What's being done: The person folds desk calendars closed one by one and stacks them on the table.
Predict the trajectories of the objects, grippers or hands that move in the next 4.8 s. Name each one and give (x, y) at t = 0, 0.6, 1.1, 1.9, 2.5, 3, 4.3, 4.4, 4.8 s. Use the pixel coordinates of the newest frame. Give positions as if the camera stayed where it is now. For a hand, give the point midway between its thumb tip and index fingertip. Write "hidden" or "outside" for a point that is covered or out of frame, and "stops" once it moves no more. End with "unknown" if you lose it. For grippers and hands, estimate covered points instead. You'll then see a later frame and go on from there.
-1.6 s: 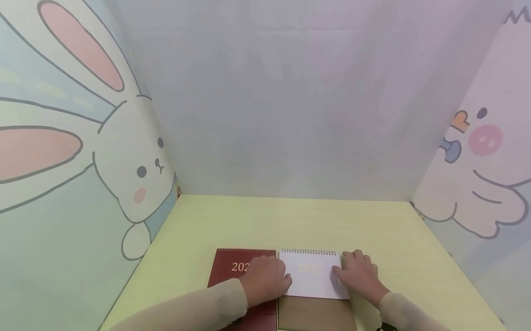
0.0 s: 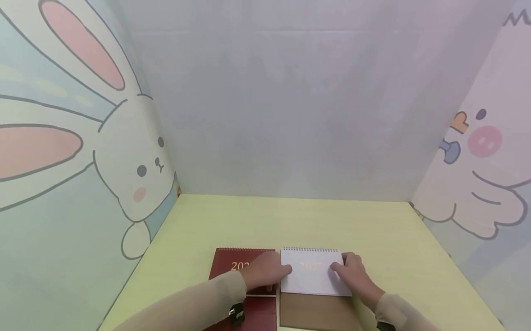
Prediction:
white 2027 desk calendar with brown base: (317, 288) (321, 281) (324, 279) (325, 275) (323, 272) (319, 271) (300, 273) (298, 273) (291, 272)
left hand: (284, 282) (289, 279) (291, 270) (293, 271) (290, 263) (287, 262) (267, 263) (265, 263) (257, 262)
right hand: (338, 267) (348, 257) (353, 256) (352, 251) (352, 249) (349, 249) (334, 251) (332, 252) (324, 251)

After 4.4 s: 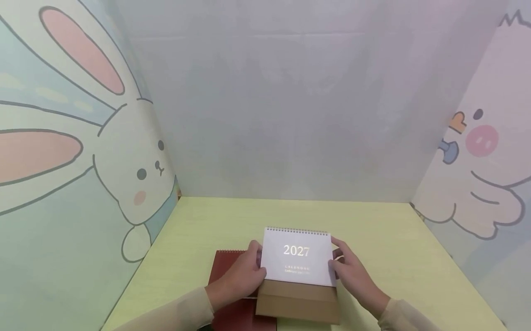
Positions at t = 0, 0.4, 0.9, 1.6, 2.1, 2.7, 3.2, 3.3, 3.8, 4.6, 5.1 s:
white 2027 desk calendar with brown base: (298, 275) (290, 274) (278, 274) (262, 276) (251, 280) (245, 283) (245, 287) (244, 287) stops
left hand: (265, 265) (257, 264) (247, 264) (232, 263) (221, 269) (216, 272) (217, 275) (217, 276) (216, 274) (214, 281) (219, 279)
right hand: (332, 253) (324, 252) (312, 252) (296, 253) (284, 256) (279, 259) (279, 264) (279, 265) (278, 268) (274, 274) (275, 272)

